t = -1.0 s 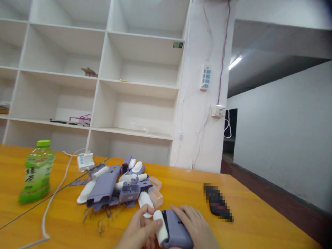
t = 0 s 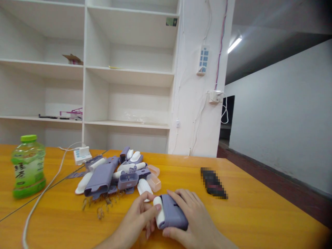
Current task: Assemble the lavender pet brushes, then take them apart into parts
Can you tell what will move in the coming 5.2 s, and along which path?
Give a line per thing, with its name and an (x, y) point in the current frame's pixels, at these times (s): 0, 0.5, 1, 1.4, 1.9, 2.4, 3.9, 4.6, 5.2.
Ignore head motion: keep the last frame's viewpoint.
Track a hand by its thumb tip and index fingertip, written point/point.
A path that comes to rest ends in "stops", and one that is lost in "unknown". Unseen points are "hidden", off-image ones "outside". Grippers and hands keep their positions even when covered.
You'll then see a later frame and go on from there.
lavender brush housing: (173, 212) (174, 215) (175, 218) (175, 218) (175, 219) (176, 218) (203, 191) (192, 198) (191, 203)
white roller: (159, 211) (160, 214) (160, 217) (160, 218) (161, 219) (163, 218) (188, 186) (179, 193) (177, 199)
translucent pink cap: (154, 182) (154, 182) (154, 182) (154, 182) (154, 182) (154, 182) (154, 182) (160, 186) (172, 202)
left hand: (162, 202)/(156, 203) (165, 205)/(160, 198) (169, 214)/(160, 205) (166, 210)/(161, 205) (165, 213)/(162, 198) (169, 216)/(165, 212) (160, 201)/(159, 198) (161, 193)/(161, 182) (173, 223)/(173, 194)
right hand: (165, 237)/(167, 195) (166, 238)/(170, 196) (163, 240)/(170, 201) (164, 242)/(169, 201) (165, 244)/(169, 202) (166, 243)/(170, 200) (191, 198)/(197, 173) (184, 215)/(186, 184) (182, 226)/(182, 187)

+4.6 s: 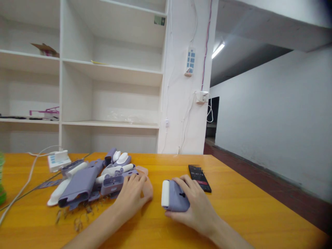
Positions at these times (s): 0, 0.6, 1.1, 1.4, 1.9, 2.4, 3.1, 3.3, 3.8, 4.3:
lavender brush housing: (178, 196) (178, 202) (176, 204) (176, 205) (176, 208) (175, 203) (176, 213) (177, 214) (176, 220) (172, 215)
white roller: (165, 194) (164, 200) (163, 202) (162, 202) (161, 207) (157, 202) (156, 210) (157, 211) (155, 218) (152, 213)
translucent pink cap: (147, 188) (159, 203) (158, 205) (158, 205) (160, 208) (157, 204) (155, 211) (156, 213) (156, 219) (153, 213)
left hand: (148, 195)/(148, 183) (159, 225)/(159, 195) (163, 228)/(161, 200) (161, 225)/(159, 199) (161, 236)/(159, 205) (157, 225)/(155, 201) (156, 238)/(152, 203) (156, 244)/(152, 207) outside/(154, 210) (152, 239)/(155, 204)
right hand: (170, 215)/(173, 183) (168, 227)/(169, 187) (167, 232)/(169, 189) (167, 229)/(169, 188) (166, 244)/(168, 191) (172, 232)/(169, 186) (177, 241)/(173, 196) (178, 243)/(173, 198) outside/(172, 202) (173, 241)/(170, 199)

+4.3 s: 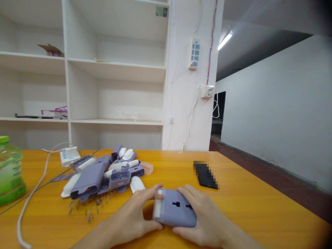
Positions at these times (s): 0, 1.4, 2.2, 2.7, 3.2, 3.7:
lavender brush housing: (178, 209) (155, 214) (162, 204) (165, 193) (165, 191) (165, 185)
translucent pink cap: (158, 206) (156, 190) (161, 181) (162, 175) stops
lavender base cup: (119, 180) (134, 172) (144, 176) (140, 220) stops
left hand: (158, 231)/(161, 198) (140, 162)/(139, 153) (149, 181)/(149, 173) (132, 211)/(134, 194) (105, 213)/(104, 213) (123, 201)/(121, 194)
right hand: (179, 233)/(176, 194) (165, 231)/(156, 227) (174, 217)/(163, 208) (182, 210)/(167, 203) (179, 213)/(165, 213) (139, 238)/(141, 197)

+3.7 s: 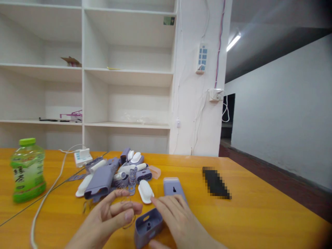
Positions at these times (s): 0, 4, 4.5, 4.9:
lavender base cup: (148, 228) outside (153, 248) (153, 248)
metal coil spring: (128, 211) (162, 227) (161, 226) (165, 226)
right hand: (149, 245)/(151, 203) outside outside outside

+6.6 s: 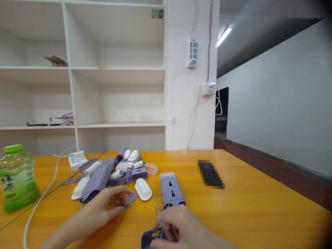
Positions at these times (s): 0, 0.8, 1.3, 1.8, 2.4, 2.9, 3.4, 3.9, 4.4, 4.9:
lavender base cup: (149, 240) (150, 238) (156, 236) stops
metal coil spring: (160, 216) (161, 216) (164, 214) (165, 222) hidden hidden (161, 210) (161, 202) stops
lavender slotted plate: (130, 199) (133, 219) (141, 213) (152, 205) (171, 176) (162, 192) (159, 196) (156, 191) (154, 192) (151, 194)
lavender brush housing: (97, 182) (82, 198) stops
long white oval brush part: (80, 188) (62, 195) stops
left hand: (123, 205)/(131, 193) (135, 236)/(140, 224) unknown
right hand: (154, 248)/(174, 242) (157, 243)/(175, 237) (156, 215)/(152, 209) (158, 214)/(156, 192) (178, 187)/(170, 174) (169, 206)/(160, 194) (177, 209)/(159, 190) (172, 195)/(159, 187) (169, 196)/(158, 186) (169, 200)/(156, 190)

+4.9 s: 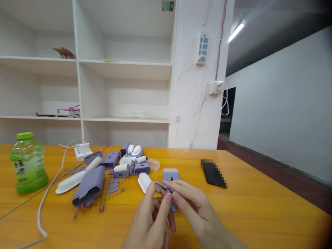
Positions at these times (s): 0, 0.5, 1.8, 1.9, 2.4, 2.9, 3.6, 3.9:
lavender base cup: (162, 229) (162, 229) (162, 229) (162, 229) (162, 229) (162, 229) (184, 232) (191, 233)
metal coil spring: (165, 197) (159, 196) (156, 199) (156, 199) (158, 198) (144, 208) (134, 190) (159, 201)
lavender slotted plate: (164, 187) (164, 186) (164, 186) (164, 186) (165, 186) (159, 198) (132, 175) (155, 189)
left hand: (173, 192)/(172, 199) (169, 189)/(167, 198) (171, 191)/(159, 192) (171, 192)/(159, 193) (173, 196)/(163, 194) (162, 211)/(165, 191) (139, 171)/(137, 177) (158, 181)/(155, 189)
right hand: (175, 195)/(163, 185) (175, 196)/(161, 184) (174, 199)/(161, 187) (174, 199)/(161, 187) (175, 198)/(163, 185) (170, 200)/(161, 200) (138, 207)/(134, 184) (167, 206)/(160, 214)

